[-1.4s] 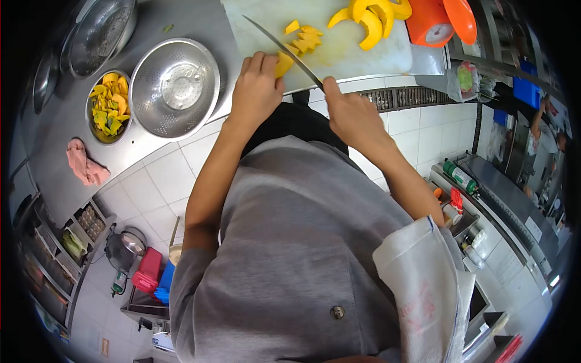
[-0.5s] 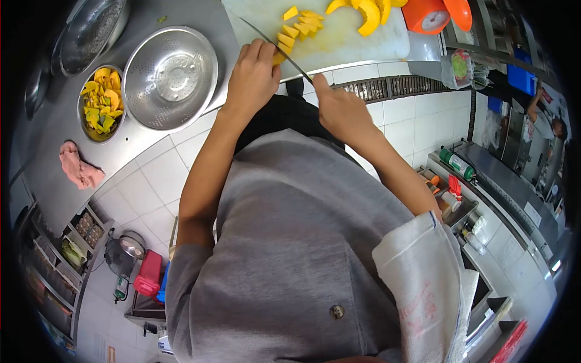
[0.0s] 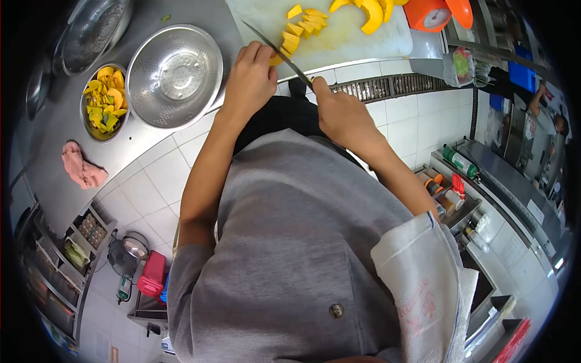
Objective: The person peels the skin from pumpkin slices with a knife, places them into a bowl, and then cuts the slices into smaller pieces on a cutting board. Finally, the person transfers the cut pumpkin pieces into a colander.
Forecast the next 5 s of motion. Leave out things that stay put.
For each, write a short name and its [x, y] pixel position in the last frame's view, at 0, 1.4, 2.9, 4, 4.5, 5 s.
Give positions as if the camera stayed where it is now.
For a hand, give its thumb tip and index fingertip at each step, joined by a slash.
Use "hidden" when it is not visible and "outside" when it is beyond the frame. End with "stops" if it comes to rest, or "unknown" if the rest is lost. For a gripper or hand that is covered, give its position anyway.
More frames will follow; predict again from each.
kitchen knife with orange handle: [292, 65] [308, 65] [400, 72] [346, 55] [345, 70] [334, 75]
peeled pumpkin slice: [277, 59] [300, 16] hidden hidden hidden hidden
peeled pumpkin slice: hidden hidden hidden [289, 40] [302, 30] [293, 42]
left hand: [269, 68]/[273, 54] [312, 17]/outside [193, 40]/[171, 27] [266, 63]/[274, 38] [299, 47]/[301, 34] [284, 55]/[292, 39]
right hand: [327, 107]/[323, 91] [310, 60]/[308, 63] [397, 92]/[397, 94] [364, 105]/[360, 81] [382, 114]/[380, 102] [367, 117]/[364, 105]

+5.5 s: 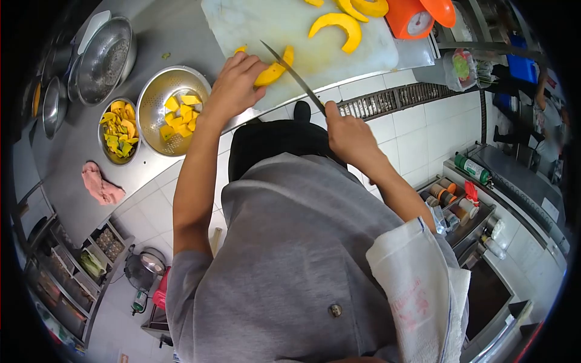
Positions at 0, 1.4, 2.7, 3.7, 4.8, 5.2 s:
kitchen knife with orange handle: [304, 86] [294, 81] [281, 77] [267, 80] [277, 81] [273, 92]
peeled pumpkin slice: [271, 74] [269, 74] [263, 79] [260, 84] [259, 91] [259, 93]
left hand: [258, 88]/[265, 66] [259, 89]/[261, 68] [258, 92]/[254, 75] [256, 93]/[253, 77] [226, 166]/[224, 150] [254, 102]/[253, 88]
right hand: [332, 123]/[332, 115] [326, 124]/[321, 107] [312, 116]/[308, 101] [293, 113]/[291, 100] [310, 115]/[307, 102] [312, 130]/[307, 116]

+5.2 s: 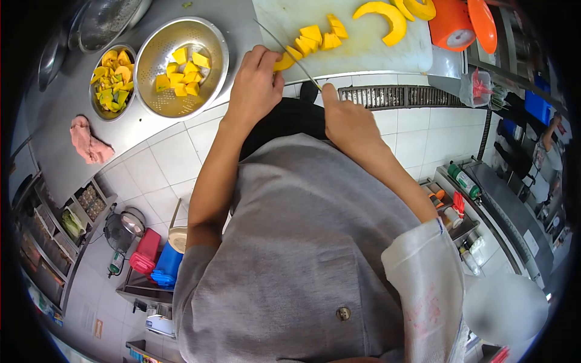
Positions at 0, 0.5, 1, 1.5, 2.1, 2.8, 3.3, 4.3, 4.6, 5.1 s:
kitchen knife with orange handle: [299, 64] [294, 65] [282, 56] [327, 57] [340, 74] [220, 64] [386, 49] [392, 84] [407, 74] [362, 74]
peeled pumpkin slice: [284, 62] [279, 63] [275, 63] [286, 48] [331, 38] [174, 62] hidden hidden hidden hidden
peeled pumpkin slice: [388, 11] [388, 11] [388, 11] [388, 11] [388, 11] [388, 11] [388, 11] [388, 11] [374, 7] [343, 27]
left hand: [276, 70]/[279, 55] [276, 71]/[275, 60] [268, 73]/[268, 62] [283, 71]/[275, 45] [346, 49]/[351, 27] [165, 50]/[150, 49] [248, 57]/[243, 53] [331, 25]/[324, 3] [354, 16]/outside [325, 31]/[332, 16]
right hand: [332, 113]/[330, 97] [327, 112]/[325, 95] [313, 105]/[312, 88] [331, 87]/[336, 83] [341, 86]/[336, 82] [232, 78]/[234, 65] [381, 68]/[380, 65] [394, 107]/[397, 110] [405, 97]/[410, 97] [375, 111]/[378, 106]

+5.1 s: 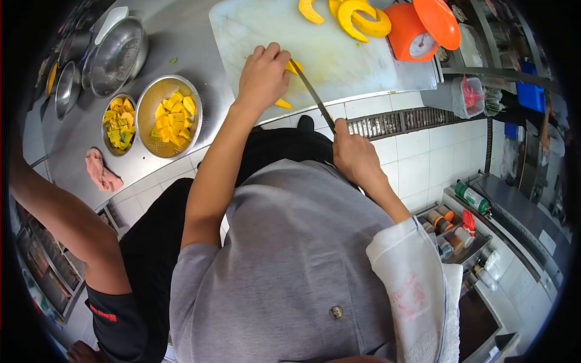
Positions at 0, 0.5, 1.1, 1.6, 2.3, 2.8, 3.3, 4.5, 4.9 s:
kitchen knife with orange handle: [320, 106] [307, 92] [302, 85] [297, 89] [289, 87] [292, 96] [289, 87] [276, 90] [274, 95]
peeled pumpkin slice: [289, 67] [278, 65] [269, 70] [271, 73] [266, 77] [266, 85] [255, 90] [247, 91] [242, 95]
left hand: [283, 73]/[287, 57] [277, 71]/[277, 55] [271, 78]/[263, 61] [273, 80]/[269, 62] [267, 84]/[265, 66] [261, 91]/[262, 78] [257, 95]/[256, 78] [253, 91]/[251, 78] [249, 92]/[247, 83]
right hand: [337, 139]/[341, 133] [327, 130]/[328, 120] [327, 120]/[325, 106] [324, 125]/[323, 114] [317, 122]/[313, 109] [320, 133]/[321, 123] [312, 118]/[309, 104] [298, 112]/[295, 99] [301, 123]/[297, 109]

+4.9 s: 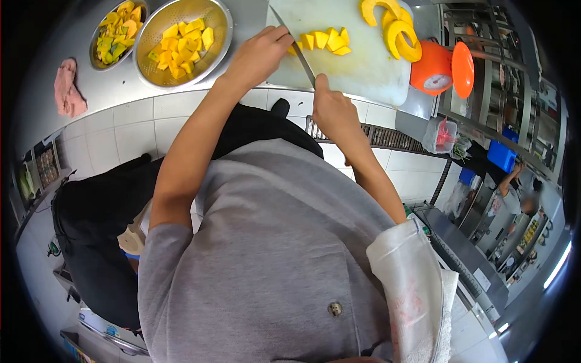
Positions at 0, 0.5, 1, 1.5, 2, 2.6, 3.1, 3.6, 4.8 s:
kitchen knife with orange handle: [305, 65] [299, 63] [359, 80] [322, 73] [292, 49] [321, 40] [381, 124] [389, 119] [345, 80]
peeled pumpkin slice: [293, 49] [282, 49] [303, 37] [333, 36] [289, 0] hidden hidden hidden hidden
peeled pumpkin slice: [370, 5] [370, 5] [370, 5] [370, 5] [370, 5] [370, 5] [370, 5] [380, 4] [330, 43]
left hand: [283, 52]/[287, 42] [276, 51]/[278, 40] [300, 43]/[302, 30] [342, 44]/[345, 25] [305, 1]/outside outside [200, 5]/outside [372, 9]/outside [318, 48]/[325, 33]
right hand: [320, 103]/[321, 88] [320, 101]/[319, 87] [353, 94]/[352, 87] [317, 80]/[318, 78] [287, 56]/[287, 54] [316, 56]/[319, 54] [368, 138]/[369, 139] [375, 138]/[381, 140] [357, 122]/[358, 110]

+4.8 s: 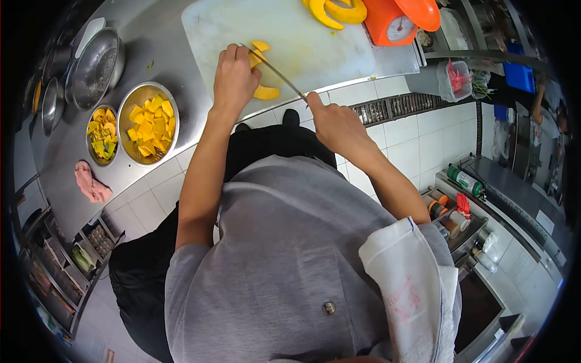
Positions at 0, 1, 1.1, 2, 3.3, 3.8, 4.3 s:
kitchen knife with orange handle: [289, 84] [274, 77] [276, 79] [265, 72] [261, 77] [251, 82] [258, 84]
peeled pumpkin slice: [255, 60] [252, 64] [252, 66] [248, 68] [240, 78] [238, 78] [242, 72]
left hand: [251, 69]/[248, 53] [248, 72]/[243, 58] [249, 72]/[244, 58] [244, 78]/[240, 63] [236, 93]/[232, 79] [235, 91]/[230, 78] [238, 89]/[233, 78]
right hand: [321, 118]/[318, 106] [314, 119]/[311, 109] [307, 113]/[304, 102] [296, 102]/[290, 87] [291, 101]/[285, 88] [280, 106]/[276, 95] [294, 115]/[285, 99]

